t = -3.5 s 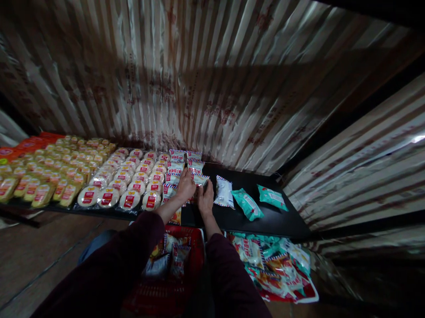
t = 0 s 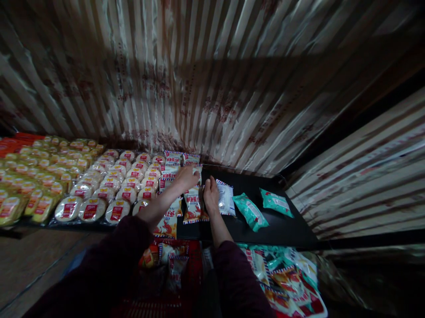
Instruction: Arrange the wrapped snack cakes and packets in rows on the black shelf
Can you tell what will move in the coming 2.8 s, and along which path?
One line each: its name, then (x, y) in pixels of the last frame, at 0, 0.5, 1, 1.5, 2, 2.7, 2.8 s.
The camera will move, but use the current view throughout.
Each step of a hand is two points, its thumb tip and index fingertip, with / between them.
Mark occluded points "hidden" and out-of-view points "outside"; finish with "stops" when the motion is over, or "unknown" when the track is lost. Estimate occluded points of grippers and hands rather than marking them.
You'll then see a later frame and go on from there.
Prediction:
white and orange snack packet with striped edges: (194, 206) (192, 200) (192, 197) (193, 198) (192, 196) (191, 202) (191, 202)
left hand: (196, 173)/(197, 168) (200, 226)/(198, 208) (201, 223)/(198, 205) (198, 224)/(197, 207) (196, 223)/(198, 208) (177, 267)/(189, 257) (176, 269)/(187, 260)
right hand: (209, 180)/(210, 176) (206, 194)/(206, 189) (208, 192)/(207, 187) (205, 194)/(203, 190) (204, 195)/(203, 190) (196, 223)/(195, 211) (196, 223)/(195, 211)

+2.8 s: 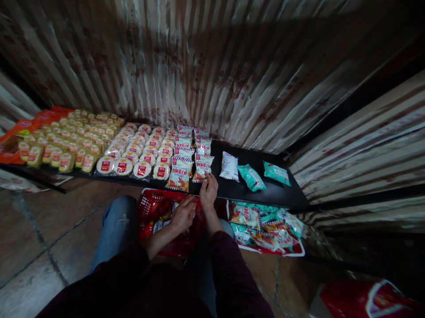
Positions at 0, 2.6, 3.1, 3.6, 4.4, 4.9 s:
white and orange snack packet with striped edges: hidden (169, 230) (170, 227) (171, 223) (170, 223) (175, 221)
left hand: (190, 210)/(199, 206) (169, 223)/(170, 225) (162, 219)/(163, 216) (166, 220)/(167, 220) (170, 222)/(169, 218) (172, 216)/(172, 213)

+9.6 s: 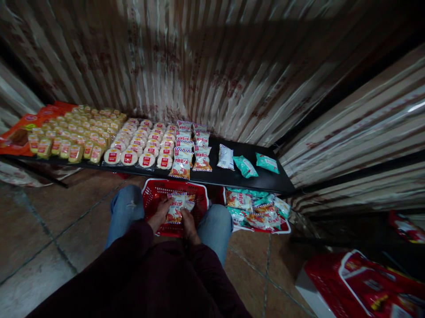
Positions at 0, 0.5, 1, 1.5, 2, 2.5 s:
white and orange snack packet with striped edges: (176, 208) (178, 209) (182, 210) (188, 206) (197, 198) (202, 189)
left hand: (175, 198)/(174, 199) (177, 198)/(176, 198) (181, 199)/(179, 200) (188, 200)/(186, 197) (198, 195)/(195, 191) (201, 192)/(198, 183)
right hand: (181, 209)/(178, 207) (183, 209)/(178, 209) (190, 207)/(182, 207) (198, 206)/(191, 207) (204, 200)/(200, 198) (210, 191)/(205, 189)

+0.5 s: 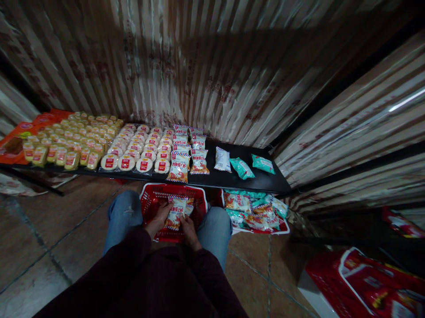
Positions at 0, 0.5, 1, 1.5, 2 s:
white and orange snack packet with striped edges: (176, 213) (180, 214) (186, 210) (195, 201) (200, 193)
left hand: (176, 202)/(175, 203) (179, 203)/(177, 204) (186, 203)/(184, 201) (196, 199)/(193, 194) (199, 195)/(196, 186)
right hand: (181, 214)/(176, 213) (189, 211)/(181, 212) (196, 210)/(189, 210) (202, 204)/(198, 201) (208, 194)/(203, 193)

